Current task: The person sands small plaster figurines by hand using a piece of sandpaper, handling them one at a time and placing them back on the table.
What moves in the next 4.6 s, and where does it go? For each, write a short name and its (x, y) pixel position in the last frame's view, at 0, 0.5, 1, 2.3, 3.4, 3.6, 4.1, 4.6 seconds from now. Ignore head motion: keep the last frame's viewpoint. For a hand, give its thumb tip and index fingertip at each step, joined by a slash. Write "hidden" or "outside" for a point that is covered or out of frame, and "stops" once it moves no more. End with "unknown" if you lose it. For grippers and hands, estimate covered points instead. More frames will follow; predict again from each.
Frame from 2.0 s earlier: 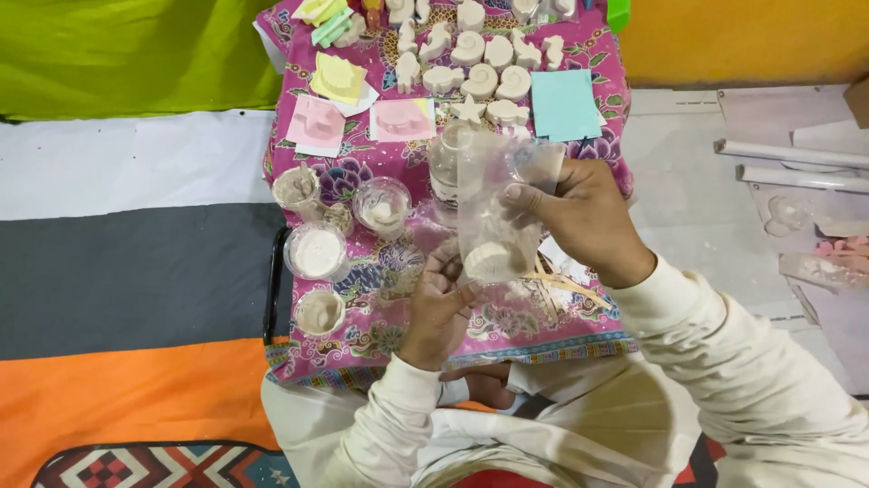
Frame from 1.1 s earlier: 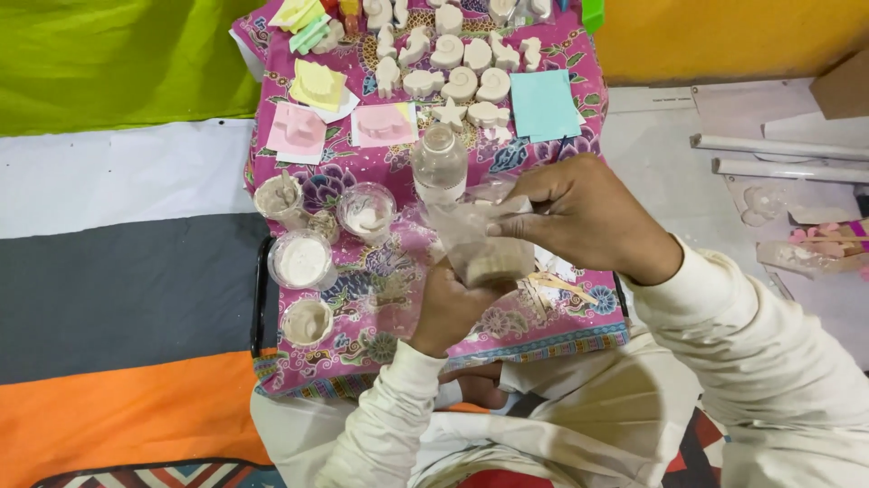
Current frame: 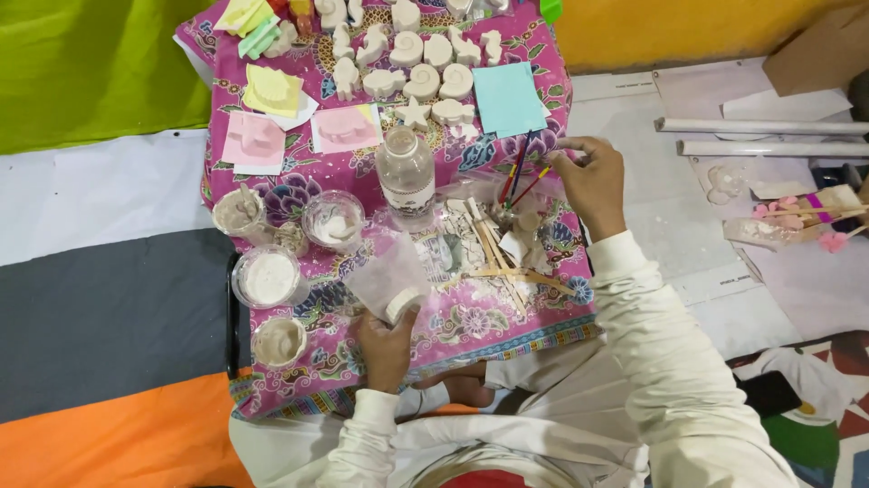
clear plastic bag: (388, 279) (400, 283) (399, 278) (409, 279) (412, 279) (405, 284) (399, 277) (393, 278)
red paintbrush with yellow band: (535, 180) (535, 179) (539, 178) (491, 187) (405, 212) (405, 237) (406, 262) (407, 277)
right hand: (555, 156)/(557, 143) (560, 127)/(568, 125) (581, 142)/(577, 153) (523, 160)/(520, 146) (402, 186)/(409, 179) (405, 216)/(391, 193) (387, 262)/(365, 230) (404, 241)/(401, 244)

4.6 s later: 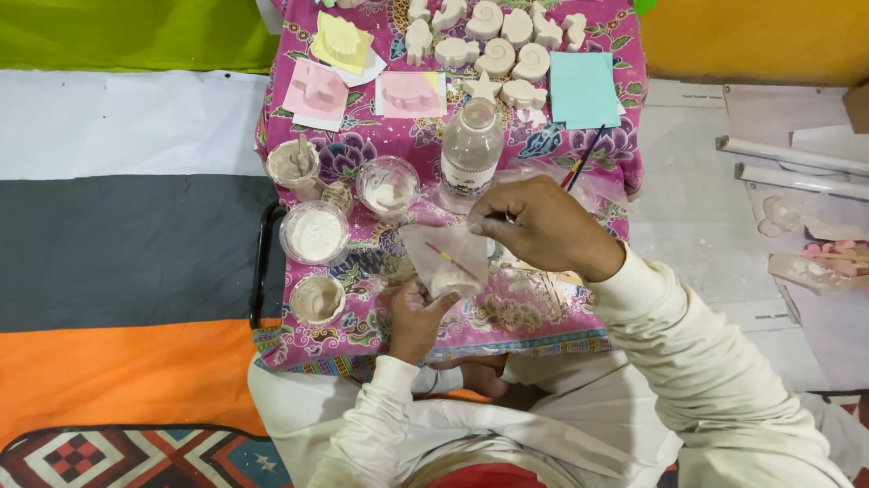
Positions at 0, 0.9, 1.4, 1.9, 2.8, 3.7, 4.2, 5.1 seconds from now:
clear plastic bag: (447, 260) (434, 255) (434, 252) (439, 252) (428, 231) (444, 233) (474, 232) (474, 226)
red paintbrush with yellow band: (452, 262) (442, 257) (442, 255) (447, 257) (436, 236) (452, 233) (475, 235) (476, 226)
small paint tube with green cap: hidden hidden hidden hidden (605, 224) (591, 195) (536, 166) (546, 185)
left hand: (461, 298)/(448, 283) (453, 293)/(433, 275) (453, 292)/(434, 274) (455, 293)/(437, 278) (460, 294)/(443, 289) (468, 304)/(457, 281) (471, 305)/(465, 275) (467, 287)/(454, 261)
right hand: (476, 225)/(472, 228) (591, 215)/(566, 198) (571, 218)/(568, 211) (580, 223)/(571, 212) (610, 237)/(618, 167) (609, 194)/(603, 187) (553, 154)/(558, 152) (556, 168)/(574, 156)

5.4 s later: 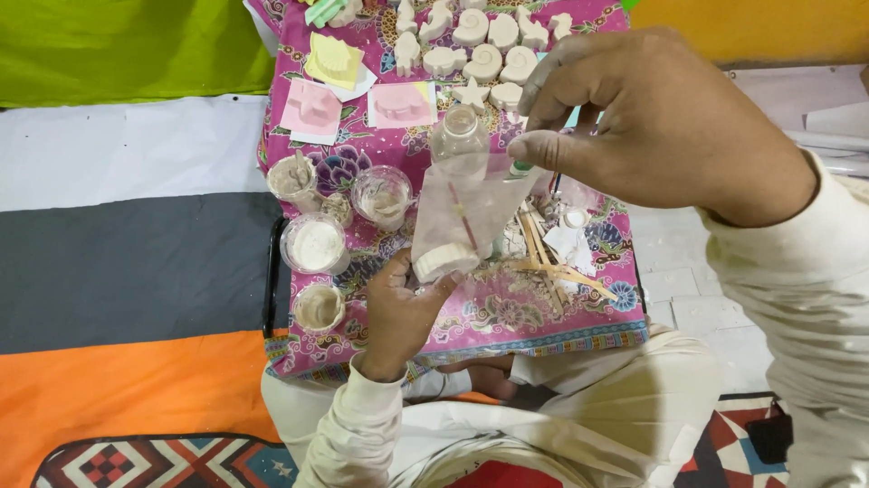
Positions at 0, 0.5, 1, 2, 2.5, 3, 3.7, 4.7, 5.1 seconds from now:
clear plastic bag: (463, 214) (466, 211) (462, 192) (442, 146) (423, 137) (430, 167) (472, 193) (482, 194) (497, 191)
white plaster scallop shell: (445, 262) (447, 259) (448, 248) (447, 233) (448, 229) (451, 240) hidden (464, 243) (471, 259)
red paintbrush with yellow band: (462, 216) (466, 215) (466, 200) (446, 155) (428, 148) (440, 186) hidden hidden (480, 245)
small paint tube with green cap: (520, 169) (531, 175) (497, 233) (495, 226) (493, 215) (497, 225) hidden hidden hidden
left hand: (456, 281)/(443, 255) (456, 280)/(443, 255) (458, 270)/(436, 235) (462, 244)/(450, 210) (456, 243)/(441, 199) (461, 255)/(444, 220) (486, 211)/(470, 163) (450, 206)/(447, 184) (466, 205)/(455, 184)
right hand: (535, 152)/(535, 133) (544, 153)/(542, 135) (534, 177)/(504, 123) (484, 206)/(482, 197) (483, 243)/(469, 199) (494, 188)/(498, 199) (498, 197)/(495, 197) (528, 172)/(523, 167) (514, 211)/(511, 157)

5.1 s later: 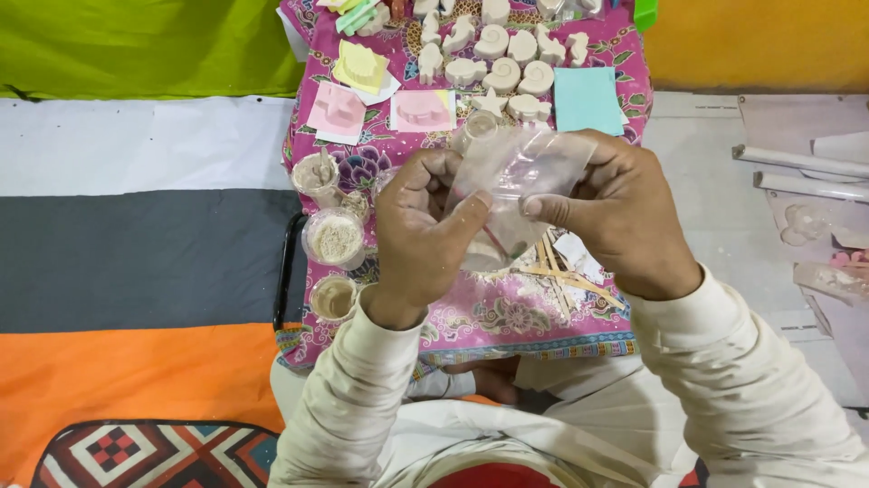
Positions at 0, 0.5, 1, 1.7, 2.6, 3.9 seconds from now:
clear plastic bag: (513, 190) (508, 207) (503, 189) (506, 179) (509, 190) (508, 180)
white plaster scallop shell: (485, 255) (510, 265) (503, 247) (495, 228) (493, 240) (484, 219)
red paintbrush with yellow band: (494, 241) (509, 228) (501, 202) (502, 202) (499, 211) (497, 201)
small paint tube with green cap: hidden (550, 264) (540, 237) (534, 227) (531, 243) (523, 226)
left hand: (483, 202)/(473, 181) (471, 163)/(471, 177) (468, 143)/(468, 158) (472, 148)/(452, 119) (479, 154)/(488, 137) (483, 149)/(481, 125)
right hand: (528, 210)/(528, 158) (537, 177)/(546, 151) (522, 178)/(529, 140) (531, 171)/(549, 125) (552, 153)/(577, 157) (548, 173)/(545, 161)

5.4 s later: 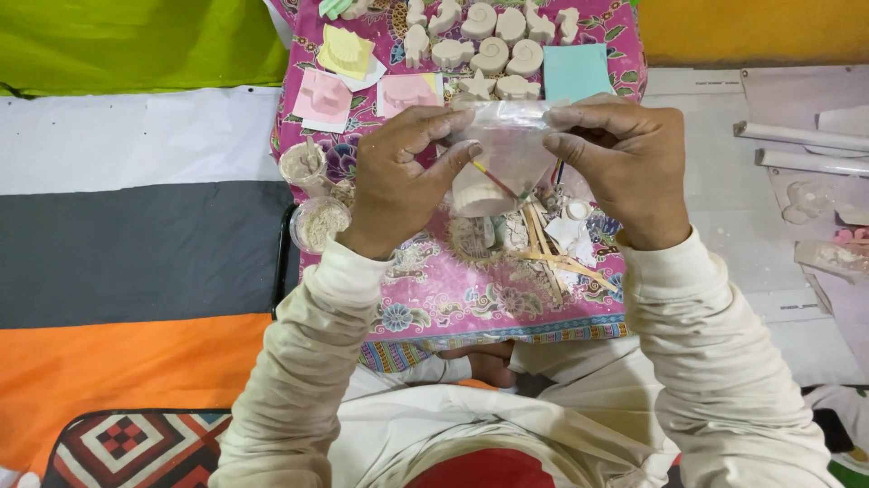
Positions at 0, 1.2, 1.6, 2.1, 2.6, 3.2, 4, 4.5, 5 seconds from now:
clear plastic bag: (500, 157) (497, 183) (497, 184) (506, 184) (505, 185) (519, 191) (514, 203) (519, 194) (513, 208)
white plaster scallop shell: (482, 201) (483, 214) (481, 203) (496, 203) (498, 199) (517, 208) (511, 224) (514, 218) (511, 250)
red paintbrush with yellow band: (493, 179) (488, 189) (491, 188) (512, 184) (513, 179) (521, 188) (515, 207) (512, 196) (509, 205)
left hand: (478, 154)/(473, 116) (467, 143)/(475, 142) (454, 158)/(480, 161) (487, 176)/(481, 165) (477, 181)/(475, 170) (492, 189)/(483, 174) (501, 190)/(504, 172) (478, 157)/(480, 165) (483, 146)/(479, 169)
right hand: (548, 144)/(552, 118) (541, 152)/(535, 151) (543, 175)/(525, 156) (531, 168)/(529, 149) (533, 158)/(536, 152) (529, 162)/(526, 156) (523, 173)/(521, 166) (538, 153)/(544, 152) (546, 135)/(552, 126)

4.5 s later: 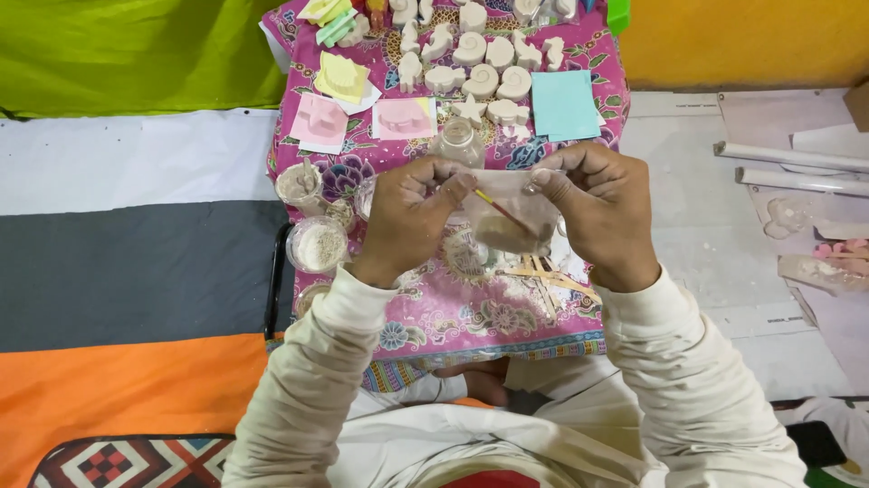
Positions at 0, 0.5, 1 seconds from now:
clear plastic bag: (512, 211) (506, 225) (490, 222)
white plaster scallop shell: (508, 235) (505, 265) (487, 263)
red paintbrush with yellow band: (505, 213) (502, 222) (485, 217)
small paint tube with green cap: (543, 239) (542, 252) (528, 251)
left hand: (473, 176)/(475, 183) (477, 166)/(474, 187) (448, 167)/(449, 177)
right hand: (530, 173)/(535, 172) (537, 156)/(542, 147) (561, 144)/(567, 129)

